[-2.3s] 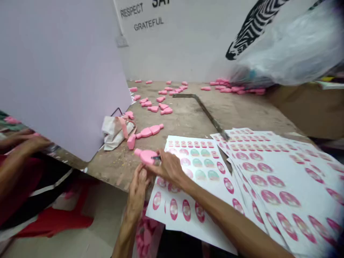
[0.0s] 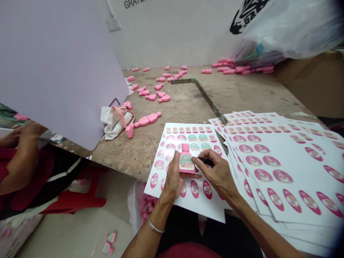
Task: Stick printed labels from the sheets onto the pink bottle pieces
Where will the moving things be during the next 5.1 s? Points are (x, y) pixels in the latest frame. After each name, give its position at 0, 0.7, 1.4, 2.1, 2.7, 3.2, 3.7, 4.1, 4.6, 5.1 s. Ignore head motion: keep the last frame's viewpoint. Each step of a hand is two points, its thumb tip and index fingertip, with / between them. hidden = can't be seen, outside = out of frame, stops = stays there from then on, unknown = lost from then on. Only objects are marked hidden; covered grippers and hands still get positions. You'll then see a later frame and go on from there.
pink bottle piece: (186, 161) (149, 224) hidden hidden hidden hidden hidden hidden hidden hidden
pink bottle piece: (130, 130) (130, 130) (139, 136) (157, 170) (201, 162) (202, 162) (200, 163) (201, 162) (201, 163) hidden
black pen-shaped tool: (205, 161) (196, 148) (230, 161) (227, 168) (220, 158) (217, 159) (231, 161) (226, 163) (224, 154) (212, 160)
green printed label: (209, 158) (209, 158) (209, 158) (209, 158) hidden hidden (209, 160) (203, 164) (202, 164) hidden
left hand: (179, 152)/(188, 153) (151, 247)/(151, 222) (141, 132)/(137, 133) (163, 166)/(160, 168) (212, 160)/(207, 159) (210, 158)/(206, 158) (190, 150)/(205, 155) (189, 149)/(206, 154) (217, 172)/(210, 161) unknown
right hand: (194, 158)/(200, 162) (188, 152)/(191, 149) (220, 158)/(220, 160) (223, 167)/(227, 168) (217, 158)/(218, 158) (212, 159)/(217, 159) (219, 158)/(223, 160) (211, 160)/(216, 163) (206, 161)/(216, 151) (203, 161)/(207, 156)

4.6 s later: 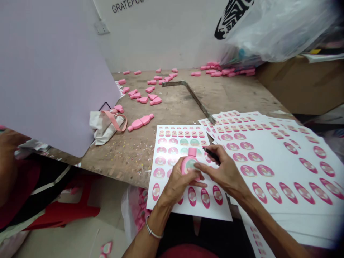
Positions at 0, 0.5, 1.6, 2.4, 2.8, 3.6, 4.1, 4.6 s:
pink bottle piece: (137, 124) (137, 124) (176, 176) (179, 156) (177, 155) (179, 155) (178, 156) (140, 221)
black pen-shaped tool: (211, 154) (201, 160) (193, 188) (196, 151) (193, 151) (198, 155) (198, 147) (192, 152)
green printed label: (184, 150) (184, 150) (184, 150) (184, 150) (185, 151) (178, 157) (177, 158) hidden
right hand: (195, 162)/(204, 152) (192, 162)/(196, 157) (181, 185)/(181, 188) (193, 149)/(194, 151) (189, 150)/(194, 150) (185, 152)/(191, 156) (181, 154)/(191, 145) (183, 154)/(187, 150)

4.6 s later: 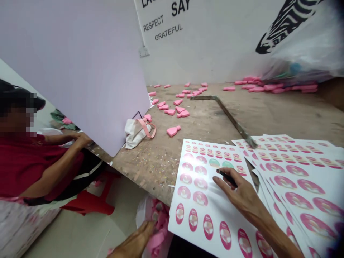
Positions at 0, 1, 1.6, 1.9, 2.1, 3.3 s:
pink bottle piece: (173, 131) (219, 174) (226, 176) (226, 177) (225, 177) (229, 181)
black pen-shaped tool: (227, 177) (247, 177) (247, 179) (246, 179) (244, 178) (260, 191)
left hand: (152, 248)/(158, 226) (228, 171)/(220, 171) (231, 171)/(228, 174) (230, 171)/(227, 174) (231, 171)/(227, 173) (217, 166)/(237, 178)
right hand: (216, 177)/(219, 173) (243, 176)/(243, 176) (243, 177)/(243, 180) (240, 177)/(243, 178) (239, 177)/(243, 178) (241, 183)/(237, 179)

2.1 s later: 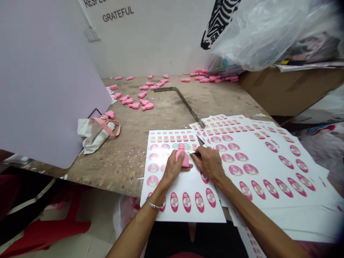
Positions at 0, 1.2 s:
black pen-shaped tool: (197, 154) (203, 161)
left hand: (185, 151)/(185, 153) (173, 150)/(189, 155)
right hand: (194, 154)/(197, 154) (190, 158)/(189, 156)

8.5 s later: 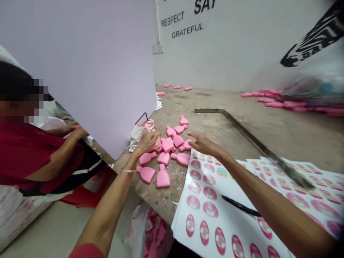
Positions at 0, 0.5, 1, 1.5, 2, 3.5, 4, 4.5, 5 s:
pink bottle piece: (147, 174) (151, 171) (147, 167) (203, 218) (237, 203) (238, 197) (249, 204) (246, 202) outside
black pen-shaped tool: (241, 206) (247, 215) (274, 216) (240, 222) (278, 195) (307, 220) (298, 231) (284, 216) (263, 222)
green printed label: (240, 179) (240, 179) (240, 179) (240, 179) (240, 179) (257, 193) (243, 201) (241, 199) outside
left hand: (157, 133)/(156, 137) (158, 166)/(145, 163) (152, 161)/(150, 159) (219, 220)/(211, 218) (252, 200)/(241, 199) (232, 180)/(242, 191) (233, 181)/(259, 199) (270, 217)/(254, 200) outside
right hand: (192, 143)/(189, 137) (246, 214)/(244, 210) (273, 219)/(265, 203) (234, 219)/(230, 216) (269, 190)/(266, 193) (278, 203)/(277, 206) (268, 213)/(260, 203) (264, 208)/(266, 202) (242, 218)/(242, 202)

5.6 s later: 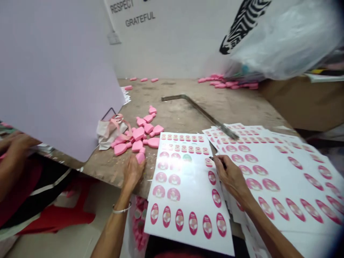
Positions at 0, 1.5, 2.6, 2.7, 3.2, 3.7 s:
pink bottle piece: hidden (180, 155) (169, 179) (152, 197) hidden hidden
black pen-shaped tool: (220, 162) (208, 154) (195, 151) (197, 154) (201, 160) (217, 181)
green printed label: (187, 158) (191, 151) (169, 180) (152, 201) hidden hidden
right hand: (212, 160)/(212, 161) (197, 152)/(199, 153) (183, 158)/(187, 148) (184, 159)/(188, 150) (191, 160)/(193, 158) (210, 183)/(219, 181)

